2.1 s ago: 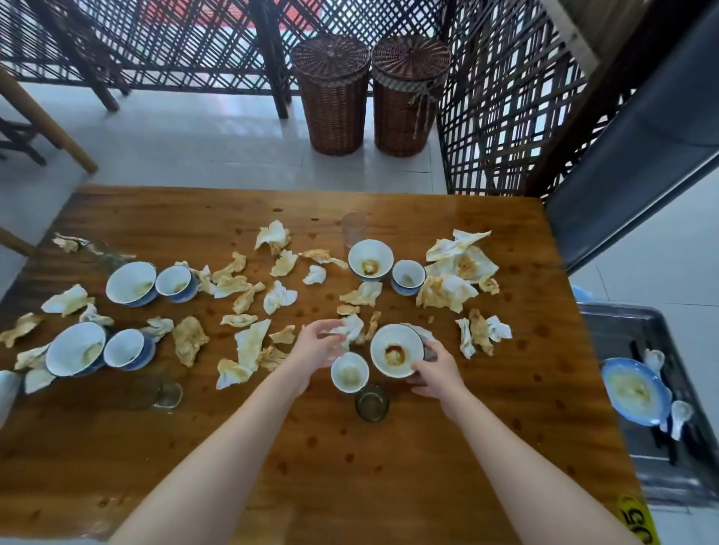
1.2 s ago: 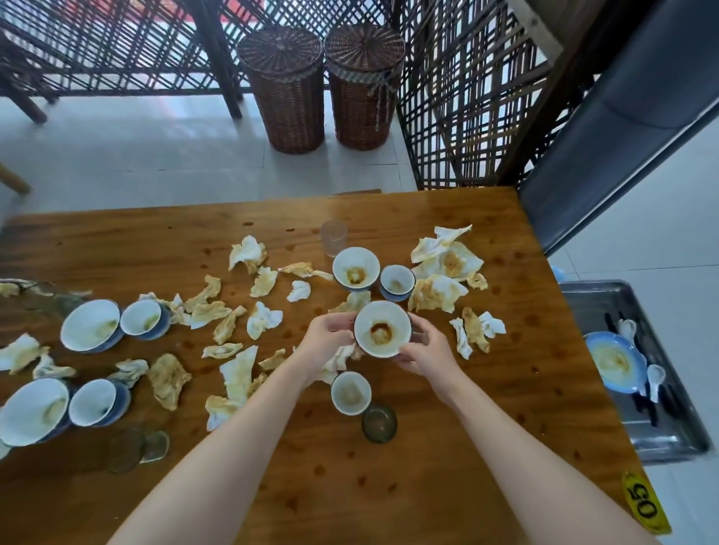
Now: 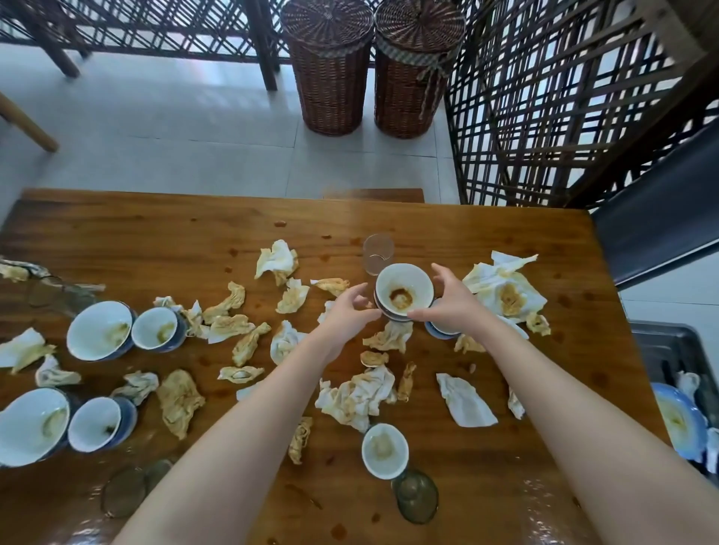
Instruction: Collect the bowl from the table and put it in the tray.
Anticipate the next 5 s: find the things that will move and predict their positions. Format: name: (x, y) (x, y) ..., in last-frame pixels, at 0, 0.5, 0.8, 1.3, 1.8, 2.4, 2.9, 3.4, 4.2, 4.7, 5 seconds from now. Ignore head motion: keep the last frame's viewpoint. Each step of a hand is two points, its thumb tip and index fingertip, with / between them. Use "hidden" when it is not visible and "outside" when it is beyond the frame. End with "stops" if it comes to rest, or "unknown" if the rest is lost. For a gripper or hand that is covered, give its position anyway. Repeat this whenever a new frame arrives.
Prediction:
blue and white bowl with dark sauce ring: (403, 290) (401, 290) (399, 286) (496, 341) outside outside outside outside (634, 357) stops
blue and white bowl with brown residue: (402, 301) (400, 299) (398, 297) (499, 359) outside hidden hidden hidden hidden hidden hidden
left hand: (381, 310)/(366, 283) (390, 321)/(370, 288) (388, 323)/(371, 275) (477, 381)/(472, 318) outside/(712, 471) outside outside outside (643, 378)/(606, 348) (676, 383)/(635, 348) (718, 381)/(682, 349)
right hand: (404, 312)/(431, 265) (398, 320)/(417, 272) (391, 327)/(420, 274) (471, 391)/(513, 328) outside outside outside outside (646, 381)/(636, 349) (683, 384)/(678, 352) outside

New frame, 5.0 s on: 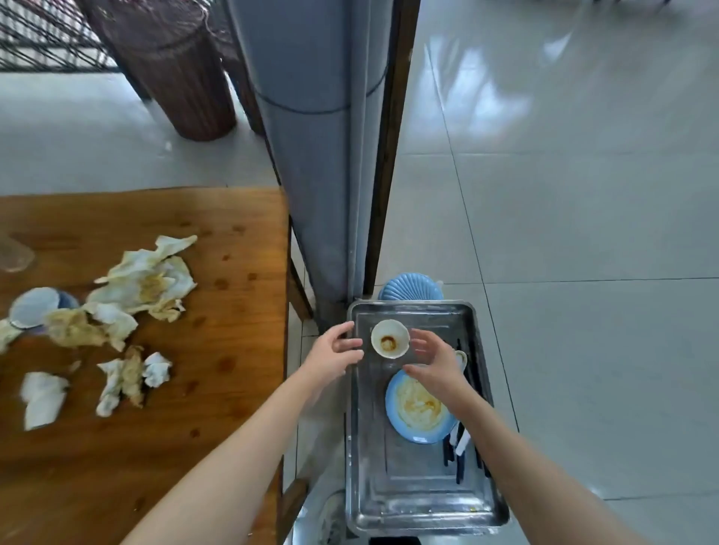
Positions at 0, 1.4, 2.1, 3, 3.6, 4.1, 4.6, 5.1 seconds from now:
left hand: (362, 355)/(351, 324) outside outside outside outside outside outside outside
right hand: (405, 371)/(406, 336) outside outside outside outside outside outside outside

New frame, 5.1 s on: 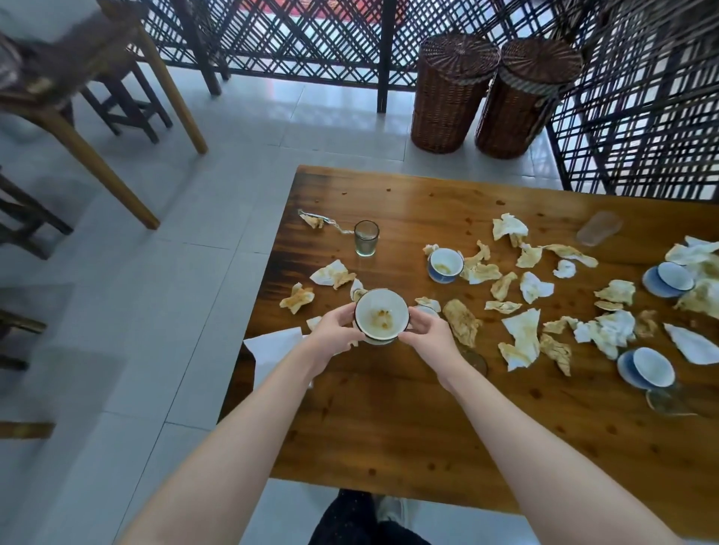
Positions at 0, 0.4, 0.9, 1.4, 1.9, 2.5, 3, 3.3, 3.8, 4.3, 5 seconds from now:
blue and white bowl with yellow specks: (382, 315) (379, 316) (378, 316) (356, 298) (394, 268) (640, 334) outside outside outside outside outside
blue and white bowl with pale residue: (380, 325) (380, 325) (378, 324) (356, 304) (393, 274) (632, 344) outside outside outside outside hidden
left hand: (372, 334)/(360, 302) (368, 334)/(354, 303) (370, 326)/(354, 301) (353, 310)/(337, 294) (392, 281)/(378, 259) (632, 346)/(615, 306) outside outside outside outside outside
right hand: (395, 333)/(404, 305) (390, 339)/(400, 309) (385, 356)/(402, 330) (358, 317)/(382, 295) (402, 279)/(420, 265) (655, 355)/(678, 338) outside outside outside outside outside

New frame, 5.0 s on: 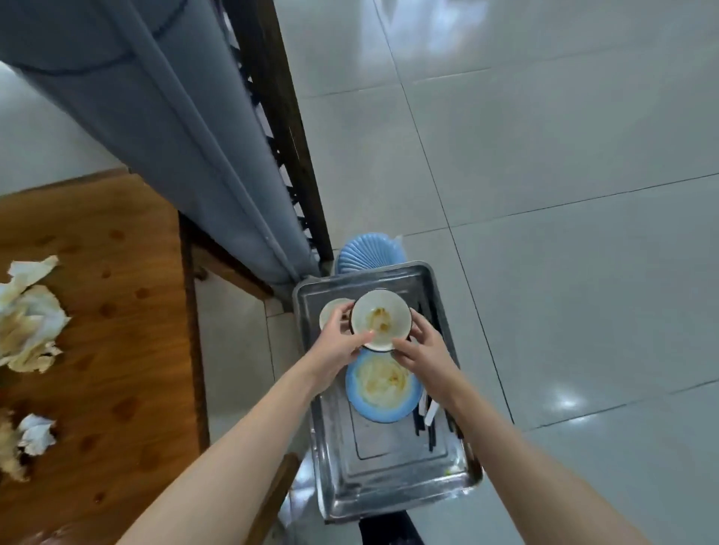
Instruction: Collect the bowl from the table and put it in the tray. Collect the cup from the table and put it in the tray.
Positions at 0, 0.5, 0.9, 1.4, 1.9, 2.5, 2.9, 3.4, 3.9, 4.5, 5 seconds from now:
blue and white bowl with yellow specks: (381, 319) (397, 303) (393, 311) stops
left hand: (378, 333)/(363, 303) (393, 313)/(376, 293) (395, 318)/(379, 311) (378, 325)/(365, 304) (294, 410)/(296, 366) outside outside outside outside outside outside
right hand: (389, 344)/(394, 310) (404, 321)/(404, 300) (402, 326)/(404, 302) (417, 332)/(418, 308) (359, 414)/(362, 372) outside outside outside outside outside outside

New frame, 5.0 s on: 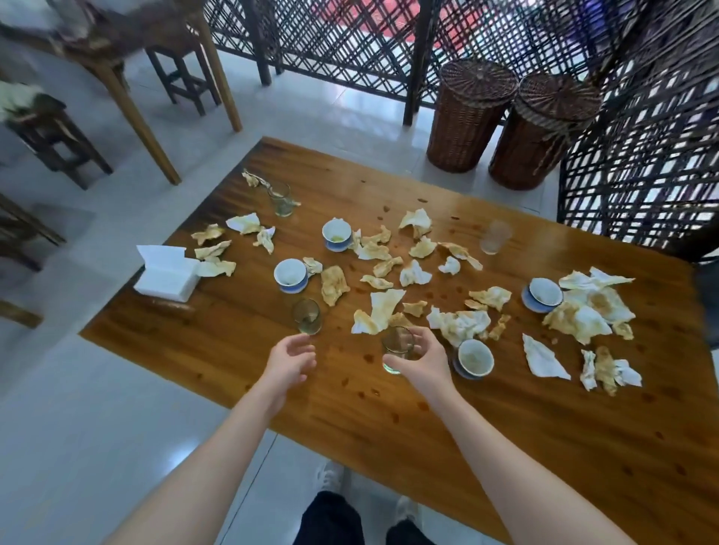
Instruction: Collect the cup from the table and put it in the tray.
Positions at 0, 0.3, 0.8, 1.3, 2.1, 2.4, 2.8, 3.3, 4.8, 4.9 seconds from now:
green-tinted drinking glass: (397, 348) (383, 333) (411, 339) (554, 421) outside outside outside outside outside outside
green-tinted drinking glass: (307, 316) (307, 317) (345, 309) (495, 361) outside outside outside outside outside outside
left hand: (313, 354)/(308, 337) (310, 336)/(294, 310) (359, 322)/(348, 295) (517, 384)/(512, 347) outside outside outside outside outside outside
right hand: (380, 357)/(402, 330) (366, 340)/(389, 316) (392, 341)/(420, 326) (527, 411)/(571, 408) outside outside outside outside outside outside

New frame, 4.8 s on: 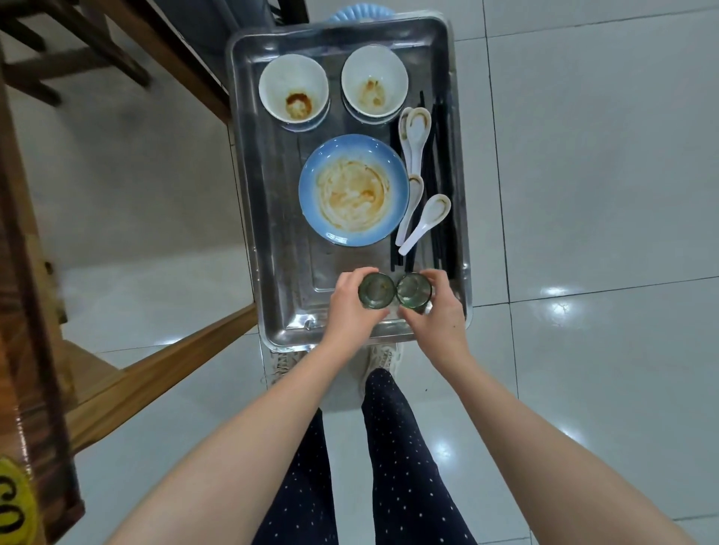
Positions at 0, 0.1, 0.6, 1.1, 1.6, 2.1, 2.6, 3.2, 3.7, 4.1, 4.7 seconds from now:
green-tinted drinking glass: (413, 291) (414, 278) (420, 259) (425, 267) (425, 267) hidden hidden hidden hidden hidden hidden
green-tinted drinking glass: (376, 291) (376, 280) (382, 262) (387, 265) (387, 265) hidden hidden hidden hidden hidden hidden
left hand: (391, 310)/(379, 274) (388, 300)/(379, 263) (399, 277)/(374, 249) (373, 293)/(357, 258) (291, 351)/(275, 281) outside unknown
right hand: (398, 307)/(414, 281) (398, 293)/(415, 268) (404, 275)/(423, 249) (420, 292)/(439, 247) (432, 333)/(442, 269) outside unknown

